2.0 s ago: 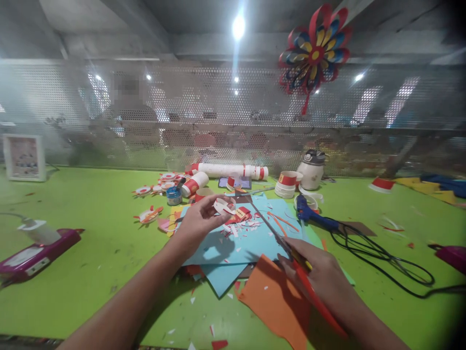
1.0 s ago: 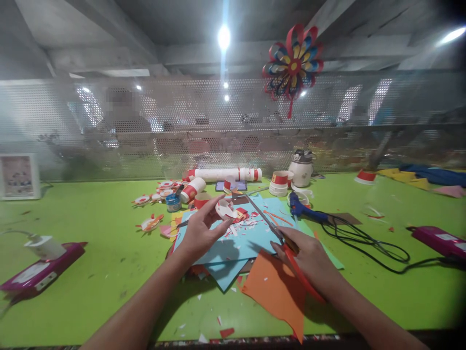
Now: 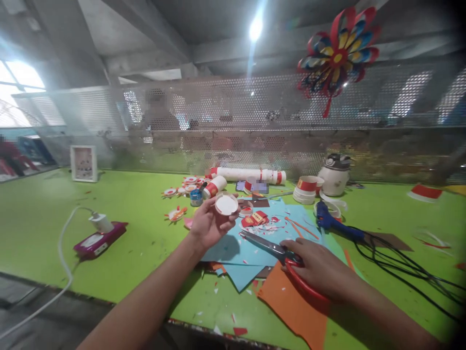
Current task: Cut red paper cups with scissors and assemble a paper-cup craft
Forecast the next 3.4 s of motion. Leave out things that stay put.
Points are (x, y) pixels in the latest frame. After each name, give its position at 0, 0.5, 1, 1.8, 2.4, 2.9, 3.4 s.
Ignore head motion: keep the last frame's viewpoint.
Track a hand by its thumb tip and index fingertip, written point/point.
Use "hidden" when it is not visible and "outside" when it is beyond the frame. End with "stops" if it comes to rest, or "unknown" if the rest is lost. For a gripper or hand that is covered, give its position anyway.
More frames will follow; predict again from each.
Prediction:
round white cup base with red shell pattern: (226, 204) (226, 204) (229, 207) (242, 218) (244, 222) (207, 189) (221, 200)
white ring cut from a paper cup: (226, 206) (226, 206) (229, 208) (242, 219) (252, 219) (235, 211) (231, 214)
left hand: (220, 198)/(235, 197) (222, 199)/(235, 198) (224, 200)/(238, 201) (237, 209)/(249, 209) (239, 211)/(254, 212) (200, 185)/(215, 182) (232, 203)/(222, 185)
right hand: (287, 260)/(281, 248) (290, 260)/(282, 247) (289, 257)/(280, 243) (259, 246)/(245, 235) (267, 224)/(260, 223) (244, 210)/(244, 215) (240, 210)/(236, 212)

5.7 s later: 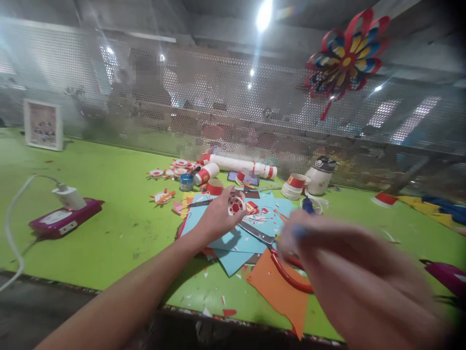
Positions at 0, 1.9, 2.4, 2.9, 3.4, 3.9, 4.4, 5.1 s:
round white cup base with red shell pattern: (236, 206) (250, 227) (251, 227) (250, 227) (249, 229) (249, 230) (248, 233) (248, 235)
paper turtle body with orange head and tail: (162, 198) (162, 198) (163, 198) (166, 199) (170, 200) (172, 200) (172, 200) (168, 193)
left hand: (244, 211)/(237, 189) (164, 194)/(161, 192) (161, 198)/(158, 196) unknown

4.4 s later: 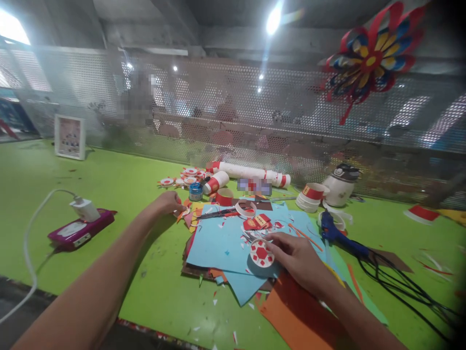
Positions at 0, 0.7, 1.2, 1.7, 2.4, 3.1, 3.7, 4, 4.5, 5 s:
round white cup base with red shell pattern: (262, 253) (262, 256) (260, 256) (259, 258) (263, 253) (285, 228) (287, 223) (271, 238) stops
paper turtle body with orange head and tail: (182, 210) (176, 205) hidden hidden (174, 177) (253, 222) (262, 239) (267, 250) (268, 250) (267, 239)
right hand: (267, 243)/(262, 245) (266, 245)/(261, 251) (264, 245)/(260, 251) (263, 246)/(258, 251) (268, 243)/(263, 244) (293, 224)/(288, 225) (296, 219)/(294, 218) (277, 232)/(277, 231) stops

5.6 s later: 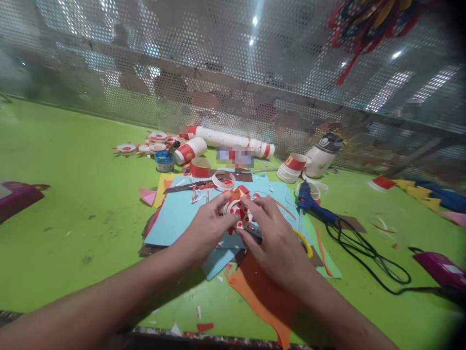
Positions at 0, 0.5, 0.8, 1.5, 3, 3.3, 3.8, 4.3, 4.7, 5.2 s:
round white cup base with red shell pattern: (239, 214) (239, 214) (242, 215) (247, 210) (250, 212) (245, 214) (244, 214) (248, 211) stops
left hand: (243, 215)/(246, 201) (232, 199)/(241, 200) (236, 204)/(246, 203) (235, 201)/(244, 195) (232, 201)/(239, 194) (233, 201)/(242, 196) (233, 202)/(240, 195) (231, 200)/(239, 191) (233, 201)/(240, 191) (235, 203)/(241, 192)
right hand: (242, 226)/(239, 198) (244, 226)/(239, 199) (244, 227)/(242, 202) (249, 226)/(248, 199) (255, 226)/(249, 198) (254, 227)/(244, 197) (245, 228)/(246, 199) (252, 225)/(252, 193) (247, 225)/(253, 196) (245, 226)/(252, 198)

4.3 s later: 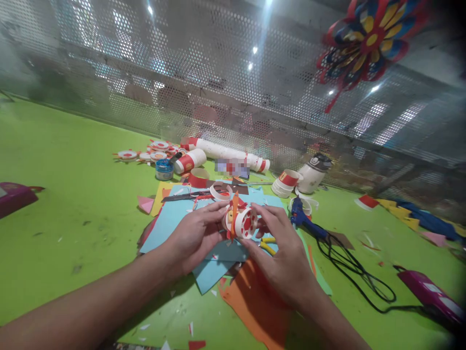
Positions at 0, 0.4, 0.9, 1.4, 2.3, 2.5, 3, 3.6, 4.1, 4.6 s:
round white cup base with red shell pattern: (245, 223) (247, 223) (247, 225) (246, 224) (253, 224) (253, 226) (250, 225) (240, 226) (242, 233) (242, 241)
paper turtle body with orange head and tail: (233, 219) (235, 217) (238, 217) (239, 218) (246, 217) (248, 217) (247, 217) (239, 217) (242, 227) (241, 236)
left hand: (230, 212)/(238, 203) (231, 212)/(238, 203) (233, 214)/(239, 204) (235, 218)/(242, 205) (242, 219)/(249, 199) (242, 218)/(249, 196) (240, 214)/(249, 200) (248, 222)/(246, 214) (253, 225)/(248, 229) (256, 234)/(255, 233)
right hand: (248, 237)/(249, 206) (244, 237)/(250, 209) (242, 237)/(249, 210) (243, 236)/(250, 209) (253, 240)/(264, 208) (254, 242)/(267, 211) (249, 238)/(261, 210) (241, 238)/(244, 211) (262, 220)/(258, 215) (255, 224)/(253, 231)

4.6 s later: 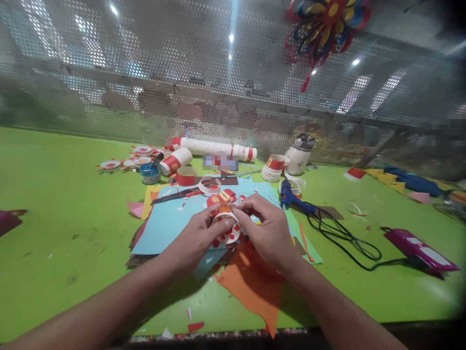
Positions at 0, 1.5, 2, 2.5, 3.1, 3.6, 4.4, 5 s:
round white cup base with red shell pattern: (226, 227) (221, 230) (215, 221) (215, 221) (216, 218) (215, 217) (216, 215) (231, 212)
paper turtle body with orange head and tail: (225, 223) (221, 227) (215, 222) (215, 223) (216, 220) (216, 220) (216, 216) (230, 216)
left hand: (238, 218)/(239, 218) (241, 221)/(234, 215) (232, 208)/(225, 218) (233, 210)/(222, 210) (234, 224)/(215, 186) (231, 221)/(219, 190) (234, 224)/(221, 185) (225, 204)/(234, 209)
right hand: (237, 209)/(236, 216) (234, 215)/(234, 223) (227, 232)/(228, 242) (231, 233)/(232, 240) (231, 231)/(239, 239) (232, 231)/(236, 238) (234, 211)/(235, 219) (239, 211)/(240, 212)

